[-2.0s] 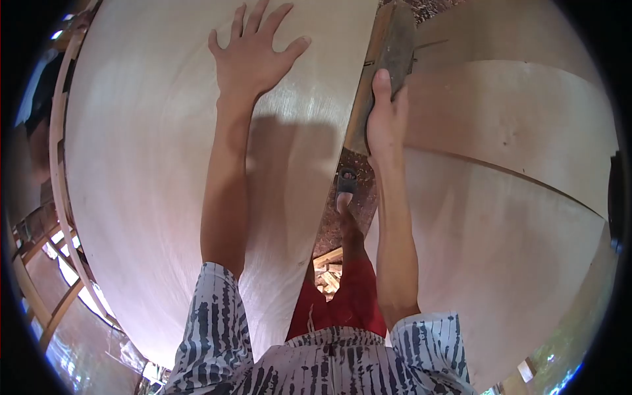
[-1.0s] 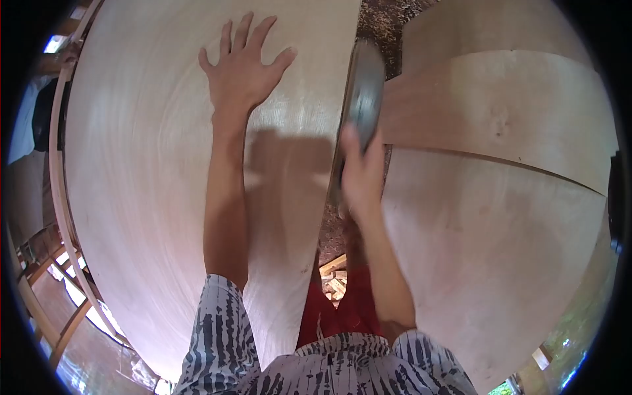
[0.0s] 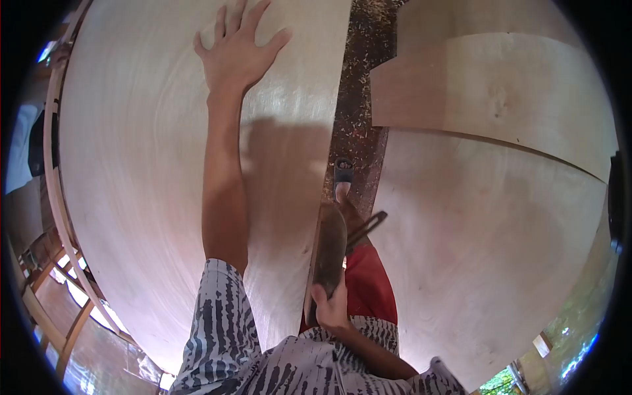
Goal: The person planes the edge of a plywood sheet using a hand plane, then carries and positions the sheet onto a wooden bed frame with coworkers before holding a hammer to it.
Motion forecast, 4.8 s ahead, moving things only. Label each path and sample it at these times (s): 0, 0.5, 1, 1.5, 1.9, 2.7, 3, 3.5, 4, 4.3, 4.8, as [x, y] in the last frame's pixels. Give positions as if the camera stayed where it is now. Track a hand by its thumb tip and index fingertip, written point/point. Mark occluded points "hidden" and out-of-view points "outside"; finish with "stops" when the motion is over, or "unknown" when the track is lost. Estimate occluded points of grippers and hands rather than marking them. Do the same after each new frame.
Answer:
wooden hand plane: [328, 259] [338, 205] [364, 41] [355, 81] outside [368, 8] outside outside [373, 22] outside outside
right hand: [317, 276]/[332, 249] [324, 229]/[340, 202] [353, 63]/[361, 53] [350, 92]/[356, 86] outside [357, 9]/[371, 10] outside outside [362, 20]/[373, 22] outside outside

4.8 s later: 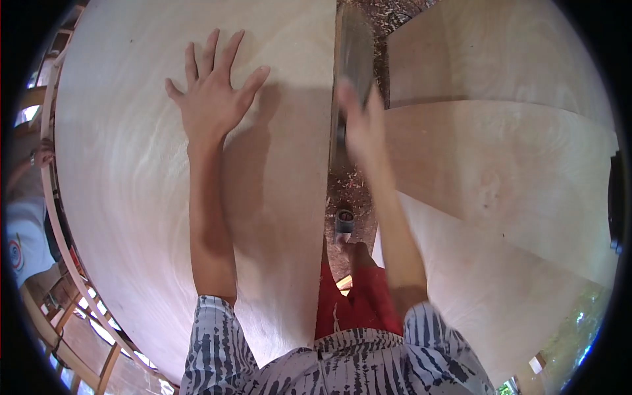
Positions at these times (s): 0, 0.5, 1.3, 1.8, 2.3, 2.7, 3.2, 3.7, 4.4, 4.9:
wooden hand plane: [354, 71] [341, 210] [345, 251] [378, 27] outside outside [363, 13] outside [361, 35] outside
left hand: [264, 72]/[239, 34] [264, 72]/[237, 36] [258, 82]/[235, 42] outside outside outside unknown
right hand: [343, 85]/[354, 67] [328, 226]/[346, 191] [343, 275]/[346, 252] [387, 27]/[381, 33] outside outside [357, 9]/[362, 17] outside [355, 34]/[361, 34] outside

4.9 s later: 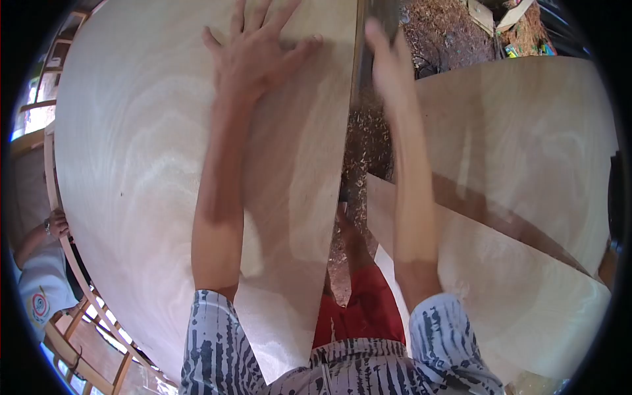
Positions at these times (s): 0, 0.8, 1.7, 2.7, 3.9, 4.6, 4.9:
wooden hand plane: [375, 20] [368, 146] [345, 260] [358, 192] outside [351, 288] [395, 286]
left hand: [316, 42]/[295, 1] [322, 42]/[294, 1] [326, 44]/[298, 4] [314, 42]/[295, 0] [317, 44]/[298, 2] [321, 92]/[303, 45] [336, 285]/[327, 255]
right hand: [370, 33]/[377, 25] [356, 172]/[373, 139] [333, 282]/[347, 249] [349, 210]/[359, 179] outside [350, 303]/[348, 292] [377, 312]/[394, 290]

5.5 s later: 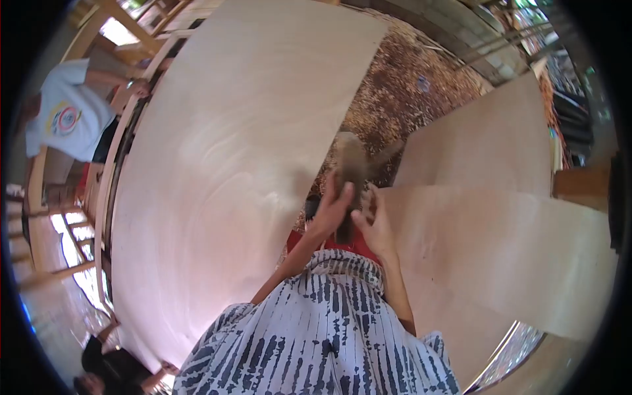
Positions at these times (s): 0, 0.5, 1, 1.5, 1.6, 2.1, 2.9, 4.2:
wooden hand plane: [350, 183] [379, 218] [367, 220] [364, 219] [360, 219] [353, 221] [354, 216] [351, 223]
left hand: [347, 181]/[350, 170] [358, 210]/[378, 228] [356, 211]/[373, 218] [351, 215]/[367, 216] [348, 213]/[366, 215] [346, 221]/[359, 219] [333, 217]/[354, 215] [329, 229]/[343, 216]
right hand: [354, 211]/[363, 190] [383, 229]/[370, 226] [375, 232]/[359, 235] [372, 233]/[356, 237] [371, 233]/[354, 237] [363, 234]/[347, 239] [357, 237]/[346, 230] [357, 246]/[342, 234]

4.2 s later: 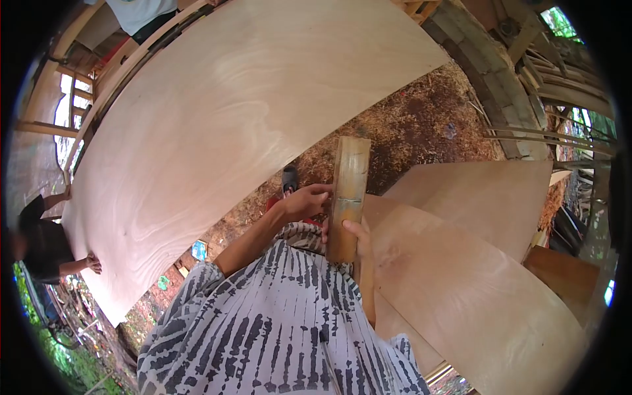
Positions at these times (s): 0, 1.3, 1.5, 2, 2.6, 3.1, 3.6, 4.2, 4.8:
wooden hand plane: [348, 200] [339, 200] [340, 198] [335, 202] [379, 192] [345, 145] [426, 87] [401, 110] [391, 122]
left hand: [325, 196]/[340, 192] [304, 196]/[329, 185] [307, 193]/[336, 191] [310, 192]/[344, 193] [283, 177]/[283, 167] [340, 96]/[343, 76] [363, 79]/[370, 61] [369, 81]/[374, 62] [371, 83]/[377, 65]
right hand: [346, 222]/[335, 206] [339, 225]/[325, 209] [340, 224]/[327, 207] [333, 226]/[327, 206] [370, 207]/[362, 192] [342, 143]/[353, 150] [423, 82]/[425, 87] [393, 103]/[399, 111] [384, 115]/[394, 122]

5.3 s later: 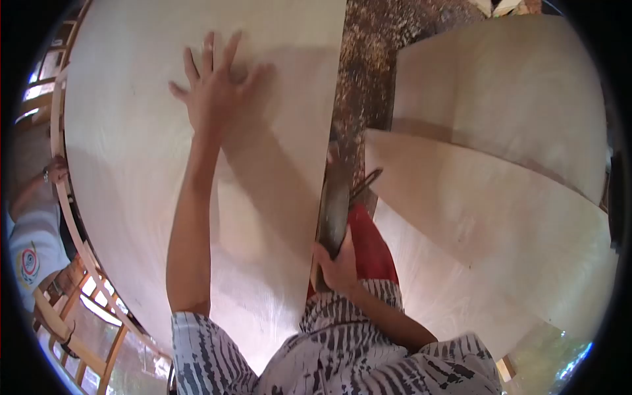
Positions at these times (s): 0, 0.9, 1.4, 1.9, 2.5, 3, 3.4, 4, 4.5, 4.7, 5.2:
wooden hand plane: [334, 219] [355, 62] [349, 123] [353, 2] [339, 42] [333, 162] [324, 232] [335, 178] [331, 93] [325, 222] [327, 169]
left hand: [261, 70]/[237, 36] [262, 76]/[231, 43] [263, 73]/[236, 38] [258, 72]/[236, 39] [279, 182]/[261, 145] [287, 180]/[270, 146] [289, 179]/[273, 145] [289, 176]/[271, 140] [282, 172]/[264, 137] [285, 174]/[266, 138] [282, 170]/[260, 135]
right hand: [314, 235]/[330, 209] [342, 64]/[356, 50] [332, 136]/[348, 112] outside [324, 44]/[338, 30] [317, 177]/[334, 148] [312, 236]/[329, 206] [317, 200]/[337, 170] [319, 78]/[338, 58] [313, 231]/[329, 203] [309, 188]/[326, 160]

